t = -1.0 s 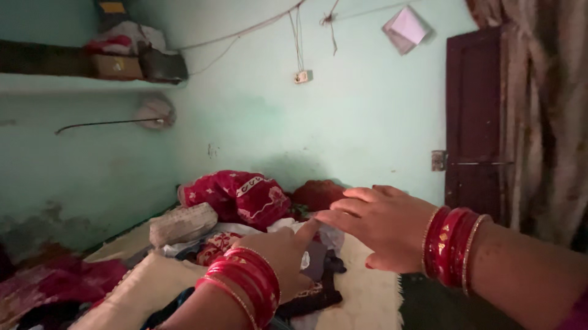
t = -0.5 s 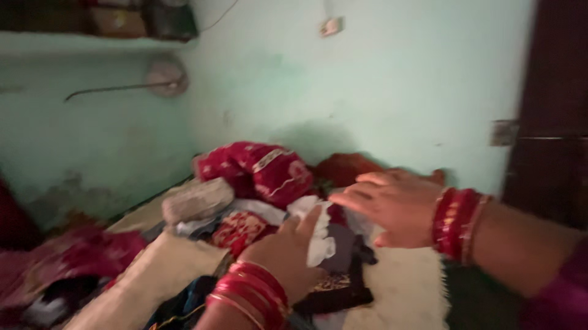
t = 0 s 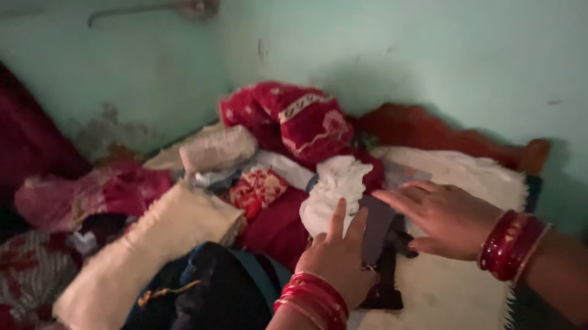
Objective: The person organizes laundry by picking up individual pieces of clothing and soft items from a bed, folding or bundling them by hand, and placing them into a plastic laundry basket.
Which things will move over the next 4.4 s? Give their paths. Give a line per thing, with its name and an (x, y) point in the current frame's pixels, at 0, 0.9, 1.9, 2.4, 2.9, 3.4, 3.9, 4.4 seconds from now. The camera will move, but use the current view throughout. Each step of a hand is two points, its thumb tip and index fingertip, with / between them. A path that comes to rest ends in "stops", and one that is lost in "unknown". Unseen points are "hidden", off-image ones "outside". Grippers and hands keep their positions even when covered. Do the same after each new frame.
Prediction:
leopard-print shirt with dark sleeves: (381, 280) (381, 280) (311, 255) (321, 252) (281, 222) (164, 225) outside hidden
left hand: (373, 280)/(359, 209) (353, 232)/(335, 222) (346, 265)/(328, 222) (277, 193)/(279, 167) (135, 125)/(142, 51) unknown
right hand: (411, 248)/(371, 186) (366, 246)/(382, 247) (345, 245)/(342, 246) (298, 183)/(289, 188) (292, 114)/(249, 49) unknown

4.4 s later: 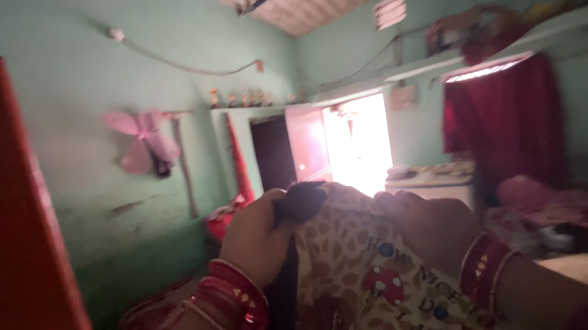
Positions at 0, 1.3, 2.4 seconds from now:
leopard-print shirt with dark sleeves: (358, 266) (181, 246) (188, 211)
left hand: (297, 218)/(291, 202) (131, 214)/(133, 204) (165, 194)/(168, 189)
right hand: (391, 214)/(378, 199) (184, 214)/(193, 209) (192, 196)/(192, 193)

